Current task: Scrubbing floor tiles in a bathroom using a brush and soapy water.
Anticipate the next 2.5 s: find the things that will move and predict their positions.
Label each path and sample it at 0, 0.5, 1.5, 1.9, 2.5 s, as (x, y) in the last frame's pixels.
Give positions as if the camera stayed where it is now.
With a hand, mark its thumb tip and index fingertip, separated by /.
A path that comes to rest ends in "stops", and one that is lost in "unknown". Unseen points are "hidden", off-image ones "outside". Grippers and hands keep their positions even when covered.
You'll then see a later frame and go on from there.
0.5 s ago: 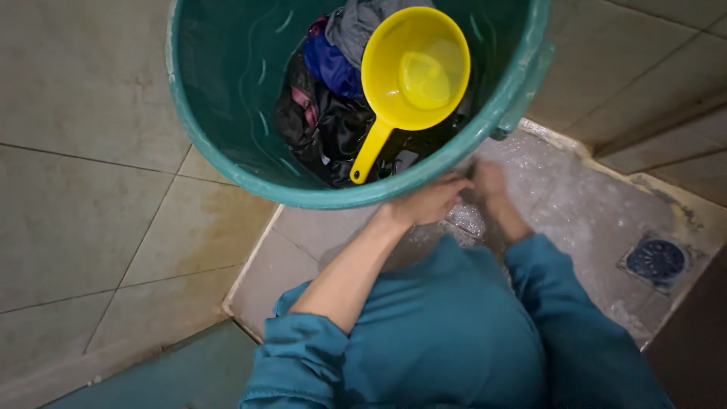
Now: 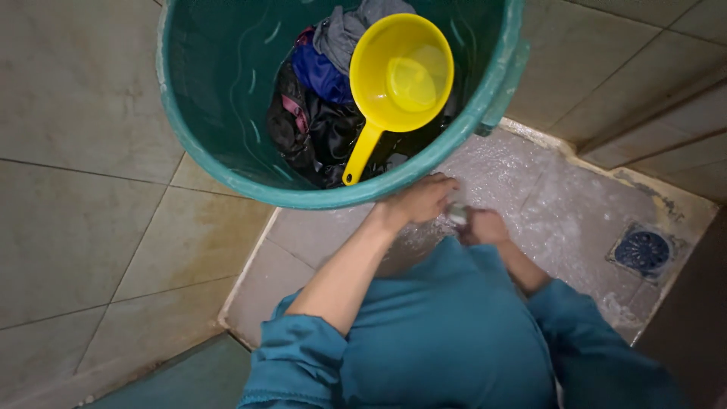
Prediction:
small white and red scrub brush: (458, 214) (516, 205) (519, 193) (528, 200) (534, 241)
left hand: (445, 199)/(457, 185) (446, 201)/(457, 185) (453, 209)/(457, 190) (456, 211)/(457, 192) (457, 205)/(458, 187)
right hand: (463, 223)/(463, 207) (512, 218)/(525, 214) (516, 210)/(527, 204) (525, 214)/(538, 205) (529, 252)/(539, 237)

